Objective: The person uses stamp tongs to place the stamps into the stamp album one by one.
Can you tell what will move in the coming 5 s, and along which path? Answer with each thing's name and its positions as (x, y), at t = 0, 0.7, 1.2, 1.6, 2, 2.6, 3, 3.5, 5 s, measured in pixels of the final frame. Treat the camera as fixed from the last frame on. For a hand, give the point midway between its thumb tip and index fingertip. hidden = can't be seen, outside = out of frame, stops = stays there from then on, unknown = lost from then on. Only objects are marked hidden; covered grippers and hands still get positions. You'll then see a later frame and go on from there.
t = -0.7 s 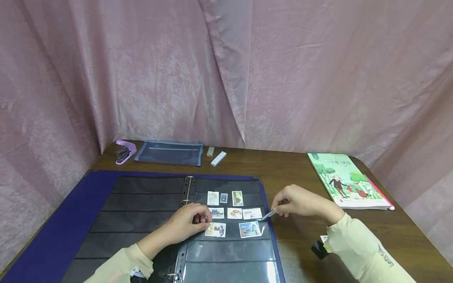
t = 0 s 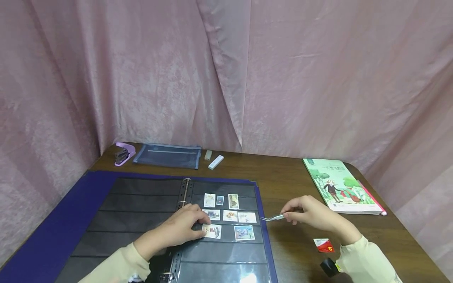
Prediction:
metal stamp tongs: (280, 217) (309, 231) (332, 237) (347, 240) (350, 241) (348, 242) (347, 240) (346, 242) (341, 228)
red and white stamp: (324, 245) (324, 245) (324, 245) (324, 245) (324, 245) (324, 245) (323, 243) (321, 245) (312, 231)
left hand: (206, 229) (203, 246) stops
right hand: (280, 216) (311, 229) (334, 236) (348, 239) (354, 240) (350, 241) (349, 239) (349, 240) (346, 228)

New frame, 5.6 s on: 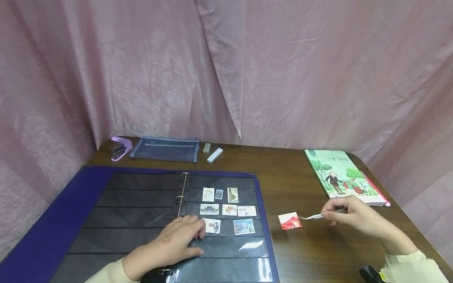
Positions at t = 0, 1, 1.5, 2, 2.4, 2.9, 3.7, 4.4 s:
metal stamp tongs: (319, 216) (275, 215) (259, 216) (251, 221) (249, 225) (248, 229) (241, 224) (240, 225)
red and white stamp: (290, 221) (248, 223) (230, 225) (222, 231) (221, 235) (220, 238) (220, 239) (219, 243)
right hand: (322, 215) (277, 213) (258, 215) (250, 222) (249, 225) (248, 229) (241, 224) (239, 226)

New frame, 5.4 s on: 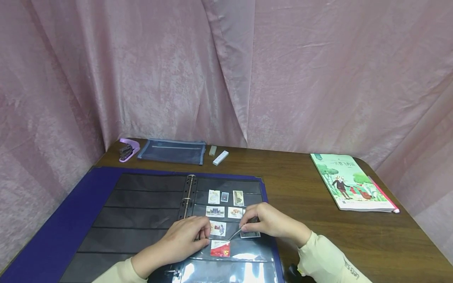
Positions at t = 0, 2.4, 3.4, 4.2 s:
metal stamp tongs: (241, 230) (330, 220) (344, 226) (342, 225)
right hand: (239, 229) (323, 216) (337, 222) (337, 224)

